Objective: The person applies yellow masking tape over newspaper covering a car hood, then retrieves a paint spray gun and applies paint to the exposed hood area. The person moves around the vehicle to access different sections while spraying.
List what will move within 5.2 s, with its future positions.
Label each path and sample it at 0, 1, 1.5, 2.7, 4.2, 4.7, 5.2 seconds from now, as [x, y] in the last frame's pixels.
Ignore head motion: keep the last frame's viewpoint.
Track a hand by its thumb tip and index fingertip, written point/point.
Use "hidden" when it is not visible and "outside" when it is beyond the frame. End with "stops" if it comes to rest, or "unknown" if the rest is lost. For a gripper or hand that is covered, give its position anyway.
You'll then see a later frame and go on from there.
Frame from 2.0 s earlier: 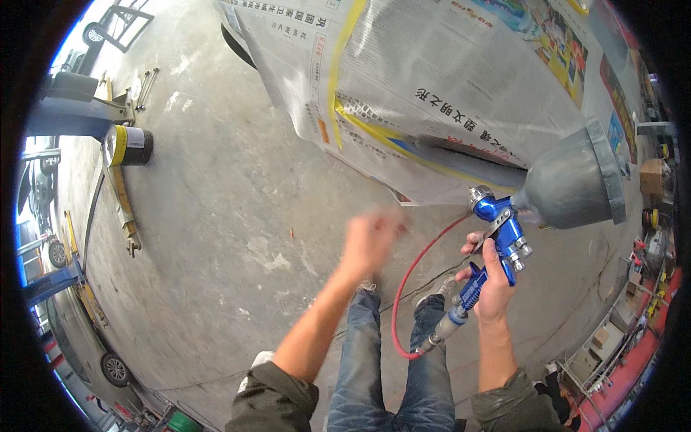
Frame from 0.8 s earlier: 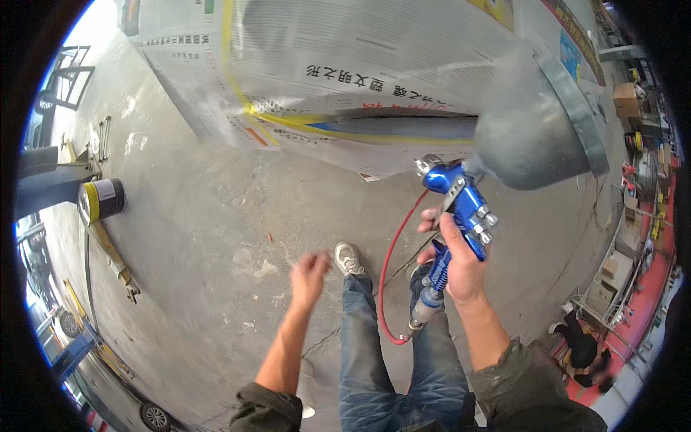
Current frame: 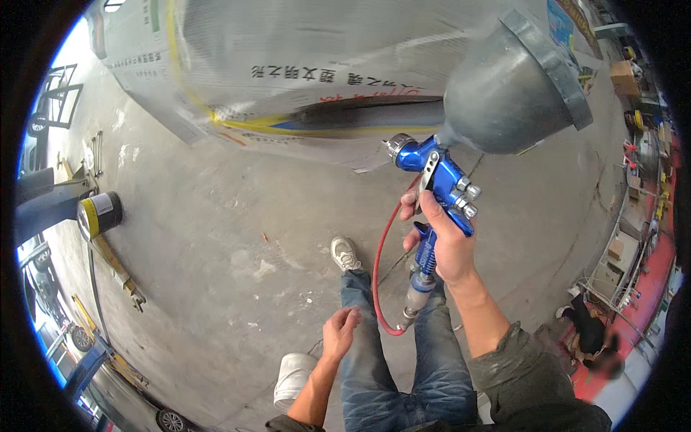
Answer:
blue paint spray gun with grey cup and red air hose: [443, 167] [538, 149] [547, 157] [496, 161] [265, 170] [409, 163] [390, 151]
left hand: [354, 311]/[357, 310] [385, 302]/[386, 304] [414, 295]/[411, 296] [408, 307]/[396, 316] [310, 332]/[315, 340] [314, 334]/[319, 341] [331, 336]/[333, 342]
right hand: [422, 194]/[411, 191] [529, 164]/[521, 162] [537, 170]/[526, 166] [482, 190]/[467, 184] [301, 244]/[294, 155] [375, 205]/[387, 173] [370, 187]/[362, 187]

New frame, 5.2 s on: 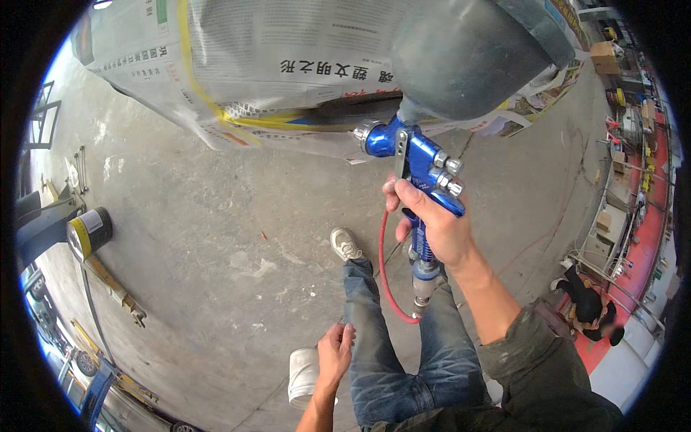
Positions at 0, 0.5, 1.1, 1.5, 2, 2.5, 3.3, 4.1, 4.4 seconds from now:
blue paint spray gun with grey cup and red air hose: [416, 147] [485, 137] [528, 129] [535, 126] [536, 150] [474, 163] [485, 142] [538, 186] [538, 187]
left hand: [350, 326]/[351, 332] [370, 321]/[370, 328] [392, 315]/[389, 324] [395, 314]/[391, 322] [394, 317]/[391, 325] [378, 322]/[377, 329] [368, 320]/[369, 328] [405, 306]/[401, 314] [515, 260]/[508, 253]
right hand: [401, 181]/[389, 181] [471, 163]/[460, 167] [516, 145]/[507, 148] [524, 139]/[517, 142] [522, 165]/[514, 158] [459, 193]/[449, 182] [471, 164]/[460, 163] [526, 202]/[519, 192] [525, 202]/[526, 185]

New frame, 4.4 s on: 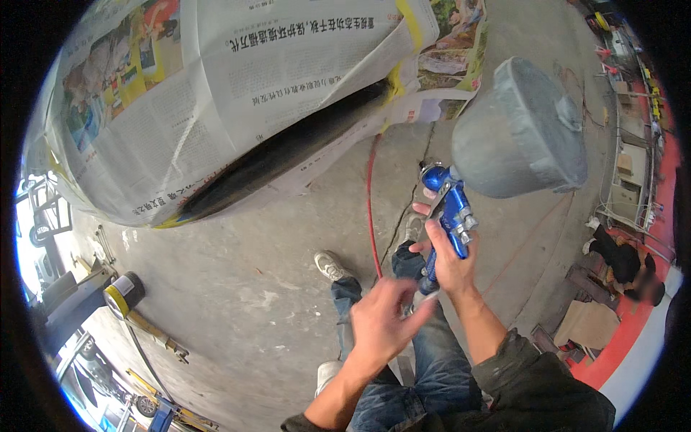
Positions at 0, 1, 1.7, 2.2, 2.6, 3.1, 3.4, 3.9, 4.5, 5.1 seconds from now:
blue paint spray gun with grey cup and red air hose: [453, 192] [481, 188] [442, 244] [409, 282] [448, 261] [480, 236] [498, 235] [506, 217] [485, 200] [382, 221]
left hand: [425, 296]/[409, 290] [464, 286]/[441, 284] [335, 356]/[334, 357] [337, 354]/[334, 355] [352, 352]/[347, 353] [354, 350]/[349, 350] [370, 345]/[362, 344] [393, 338]/[385, 339] [372, 345]/[367, 346] [349, 349]/[345, 351]
right hand: [430, 221]/[436, 194] [469, 222]/[461, 210] [424, 279]/[416, 260] [393, 312]/[384, 295] [424, 288]/[416, 273] [461, 263]/[448, 251] [484, 255]/[474, 246] [495, 236]/[484, 227] [465, 224]/[455, 214] [358, 259]/[355, 242]

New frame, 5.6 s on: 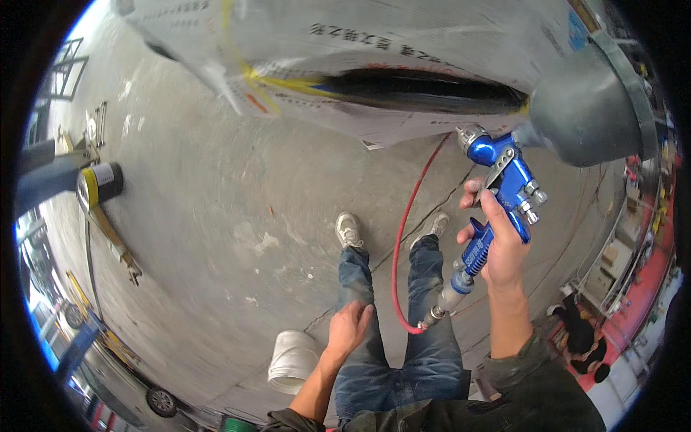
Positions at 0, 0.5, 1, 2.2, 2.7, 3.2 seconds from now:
blue paint spray gun with grey cup and red air hose: [511, 162] [511, 153] [506, 151] [457, 145] [479, 141] [498, 137]
left hand: [371, 308]/[365, 309] [380, 300]/[375, 302] [381, 300]/[378, 302] [363, 310]/[358, 312] [369, 308]/[362, 312] [377, 307]/[369, 310]
right hand: [487, 193]/[481, 180] [497, 185]/[489, 172] [493, 180]/[487, 164] [434, 181]/[418, 171] [456, 174]/[442, 165] [481, 165]/[469, 167]

